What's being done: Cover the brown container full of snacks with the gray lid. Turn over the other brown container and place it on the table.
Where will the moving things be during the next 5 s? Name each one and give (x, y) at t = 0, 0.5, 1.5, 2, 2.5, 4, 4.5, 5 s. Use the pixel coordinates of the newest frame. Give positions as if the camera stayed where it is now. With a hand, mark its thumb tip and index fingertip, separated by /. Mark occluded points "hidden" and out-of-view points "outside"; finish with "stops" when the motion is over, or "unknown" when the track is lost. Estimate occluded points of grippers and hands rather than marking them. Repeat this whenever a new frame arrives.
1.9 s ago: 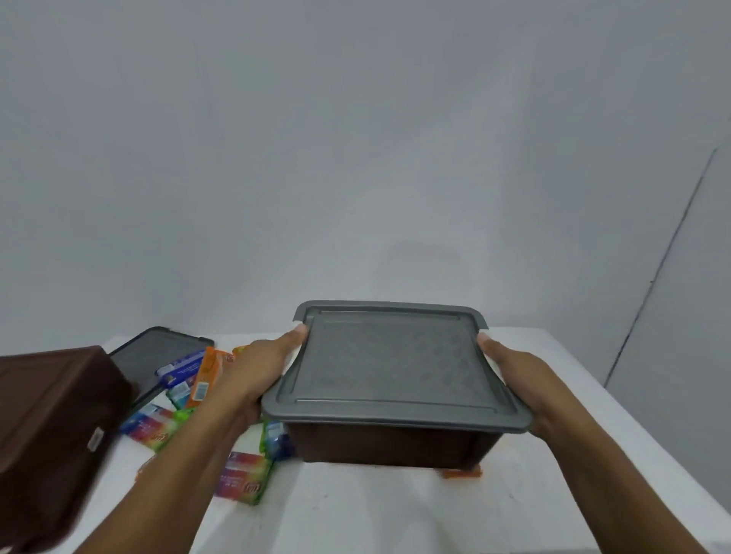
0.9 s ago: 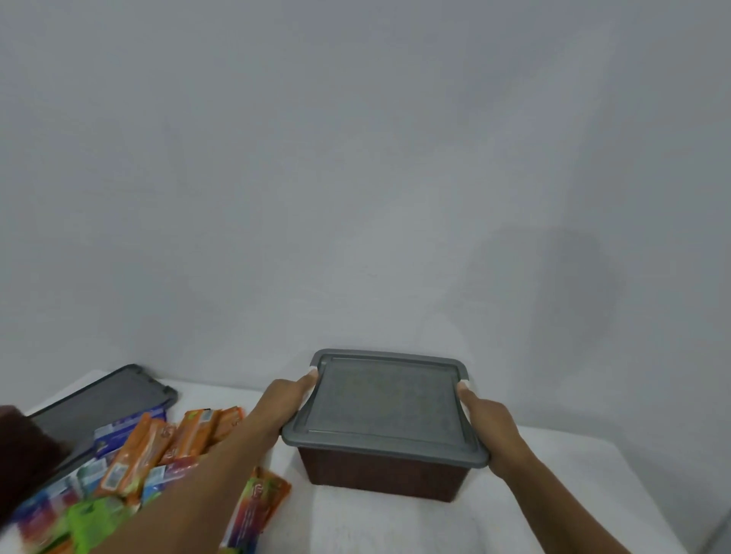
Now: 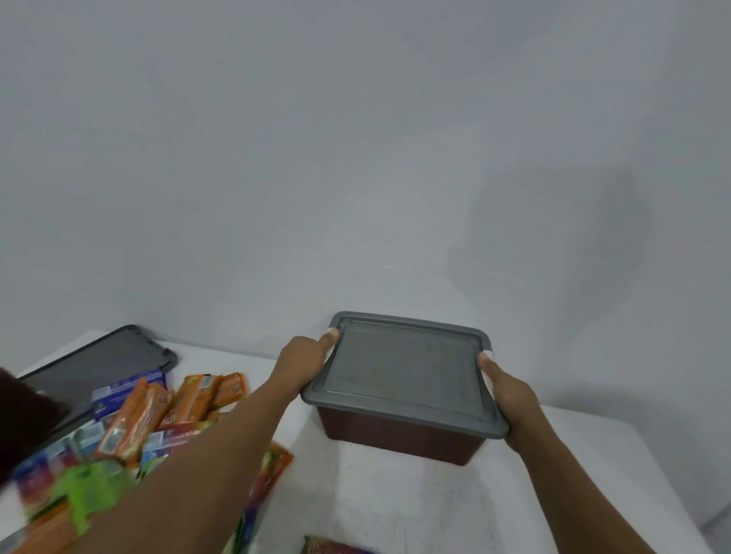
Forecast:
brown container with gray lid: (404, 386) (412, 363) stops
open brown container: (23, 420) (23, 420) (23, 420) outside outside outside outside outside
left hand: (333, 325)/(325, 363) (302, 322)/(295, 342) outside outside outside outside outside outside
right hand: (482, 353)/(478, 376) (454, 331)/(449, 334) (2, 363)/(1, 367) outside outside outside outside outside

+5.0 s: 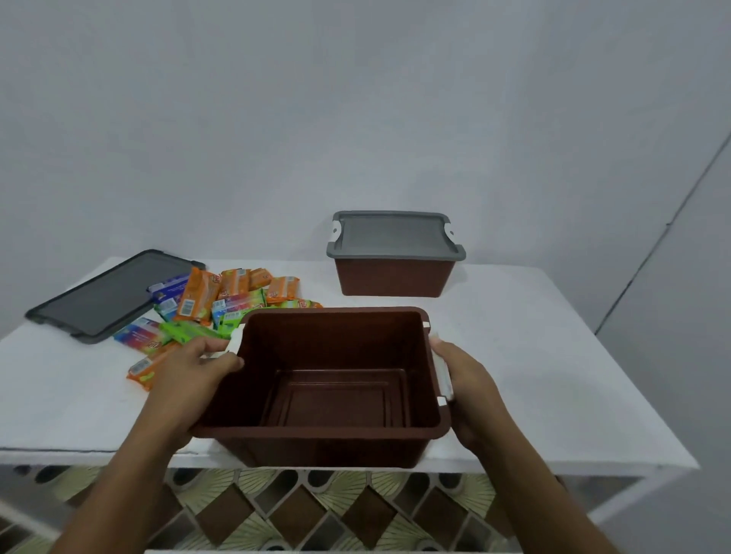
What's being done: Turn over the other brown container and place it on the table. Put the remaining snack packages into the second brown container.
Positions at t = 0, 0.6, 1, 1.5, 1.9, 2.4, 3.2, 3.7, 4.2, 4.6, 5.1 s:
open brown container: (331, 386) (363, 377) stops
orange snack packet: (198, 295) (198, 295) (198, 295) (198, 295) (198, 295) (198, 295) (194, 292) (198, 294) (175, 265) (253, 282) (336, 349)
green snack packet: (248, 321) (248, 321) (248, 321) (248, 321) (248, 321) (248, 321) (238, 323) (242, 322) (250, 265) (321, 278) (383, 345)
left hand: (244, 356)/(240, 348) (268, 338)/(269, 353) (254, 344)/(275, 365) (253, 343)/(271, 358) (228, 327)/(234, 332) (161, 306)/(167, 311) (183, 292)/(172, 291) (198, 295)/(179, 291) (173, 235)/(199, 249) (268, 279)/(268, 263) (341, 373)/(343, 338)
right hand: (433, 334)/(415, 350) (460, 348)/(446, 366) (461, 346)/(444, 369) (461, 345)/(451, 373) (469, 303)/(464, 305) (287, 273)/(288, 274) (234, 323)/(234, 300) (239, 326)/(242, 315) (253, 251)/(247, 261) (301, 300)/(309, 259) (382, 372)/(367, 326)

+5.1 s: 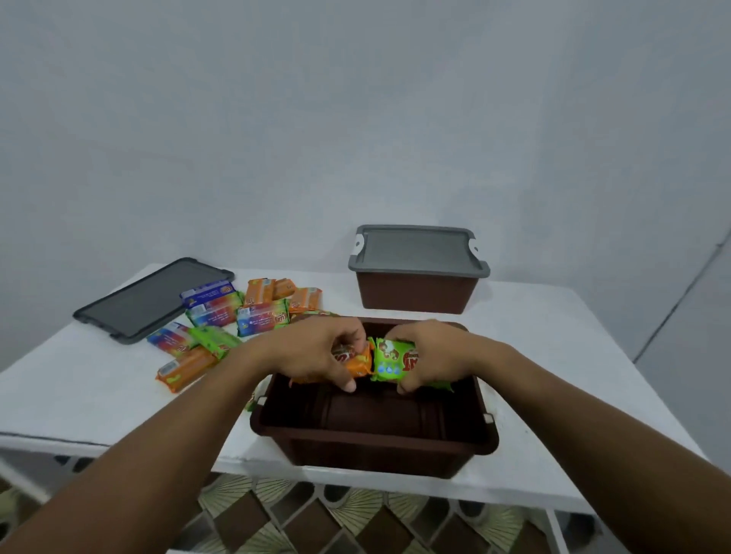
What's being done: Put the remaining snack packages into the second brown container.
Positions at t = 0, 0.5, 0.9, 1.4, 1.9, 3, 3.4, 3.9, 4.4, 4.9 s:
orange snack packet: (352, 362) (358, 417) (359, 406) (363, 396) (350, 390) (360, 385) stops
green snack packet: (400, 361) (396, 416) (391, 395) (390, 391) stops
rainbow snack packet: (172, 338) (172, 338) (172, 338) (172, 338) (172, 338) (172, 338) (181, 343) (166, 326) (165, 278) (270, 282)
green snack packet: (216, 340) (216, 340) (216, 340) (216, 340) (216, 340) (216, 340) (200, 334) (210, 325) (213, 278) (328, 292)
left hand: (355, 387)/(359, 352) (340, 424)/(355, 412) (343, 420)/(370, 387) (348, 408)/(369, 375) (347, 385)/(357, 376) (162, 324)/(174, 324) (169, 349)/(191, 325) (167, 328)/(158, 330) (174, 295)/(190, 283) (288, 303)/(283, 276)
right hand: (398, 389)/(384, 340) (399, 438)/(389, 407) (400, 420)/(390, 380) (401, 411)/(393, 373) (401, 407)/(397, 373) (206, 321)/(207, 318) (196, 350)/(201, 326) (219, 317)/(210, 317) (191, 304)/(209, 286) (315, 321)/(324, 276)

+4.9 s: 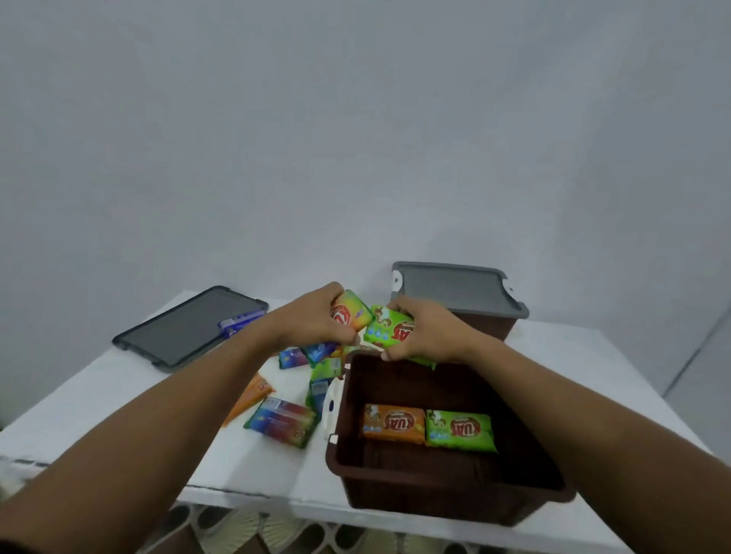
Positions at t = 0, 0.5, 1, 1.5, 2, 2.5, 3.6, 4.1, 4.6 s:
rainbow snack packet: (343, 320) (398, 421) (416, 457) (416, 464) (416, 465) (418, 465) (400, 467) stops
green snack packet: (394, 331) (465, 421) (446, 457) (447, 465) (445, 467) (447, 467) (467, 472) stops
orange snack packet: (248, 397) (248, 397) (248, 397) (248, 397) (248, 397) (248, 397) (248, 397) (237, 399) (229, 381)
rainbow snack packet: (282, 421) (282, 421) (282, 421) (282, 421) (282, 421) (282, 421) (282, 421) (277, 420) (274, 389)
left hand: (358, 341)/(350, 313) (418, 443)/(422, 413) (406, 472)/(414, 458) (397, 458)/(413, 457) (388, 452)/(414, 463) (389, 452)/(416, 466) (256, 352)/(264, 354) (250, 409)/(246, 386) (233, 376)/(241, 369)
right hand: (383, 359)/(385, 314) (465, 445)/(451, 405) (464, 468)/(440, 437) (470, 470)/(445, 459) (473, 462)/(447, 463) (473, 466)/(445, 466) (283, 367)/(281, 364) (261, 440)/(275, 401) (269, 378)/(275, 379)

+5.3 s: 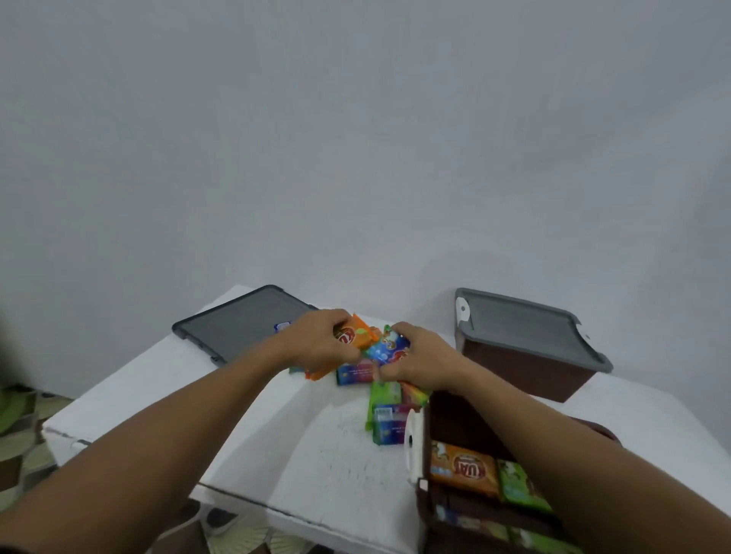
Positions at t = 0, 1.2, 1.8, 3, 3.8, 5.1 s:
orange snack packet: (346, 340) (480, 450) (486, 474) (472, 464) stops
rainbow snack packet: (391, 348) (549, 469) (535, 488) (557, 491) stops
rainbow snack packet: (313, 353) (313, 353) (313, 353) (313, 353) (313, 353) (326, 319)
rainbow snack packet: (356, 372) (356, 372) (356, 372) (356, 372) (356, 372) (372, 319)
left hand: (359, 357)/(353, 336) (496, 480)/(493, 431) (479, 492)/(498, 444) (474, 370)/(469, 373) (322, 309)/(326, 316) (341, 317)/(349, 323)
right hand: (376, 376)/(383, 346) (543, 494)/(526, 441) (535, 511)/(516, 453) (510, 394)/(507, 396) (362, 330)/(352, 330) (360, 325)/(365, 330)

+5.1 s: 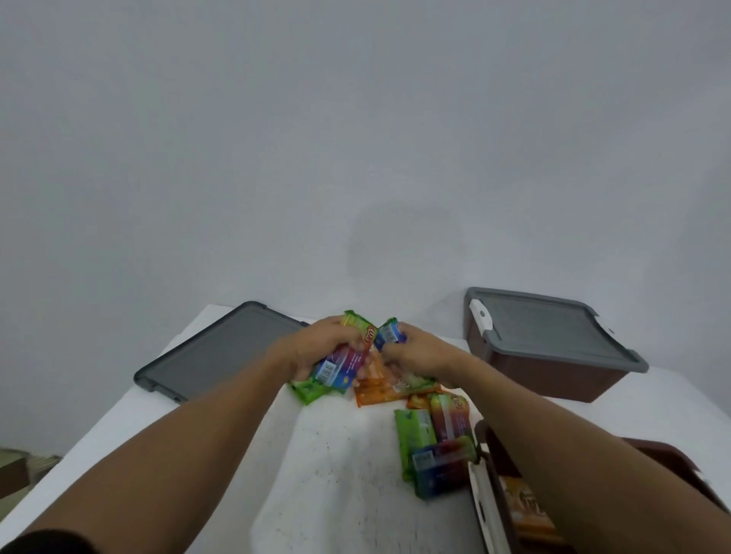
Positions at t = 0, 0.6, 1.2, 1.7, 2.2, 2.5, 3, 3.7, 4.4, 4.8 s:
rainbow snack packet: (344, 356) (523, 410) (601, 532) outside outside outside outside outside stops
rainbow snack packet: (397, 348) (585, 405) (691, 551) outside outside outside outside outside outside hidden
left hand: (362, 352)/(369, 355) (559, 409)/(540, 387) outside/(617, 518) outside/(584, 553) outside outside outside (611, 465)/(597, 465) (417, 351)/(416, 360) (350, 344)/(361, 353)
right hand: (385, 358)/(389, 361) (560, 388)/(547, 403) outside/(634, 524) outside/(600, 547) outside outside outside (625, 469)/(628, 470) (469, 371)/(464, 380) (427, 375)/(427, 382)

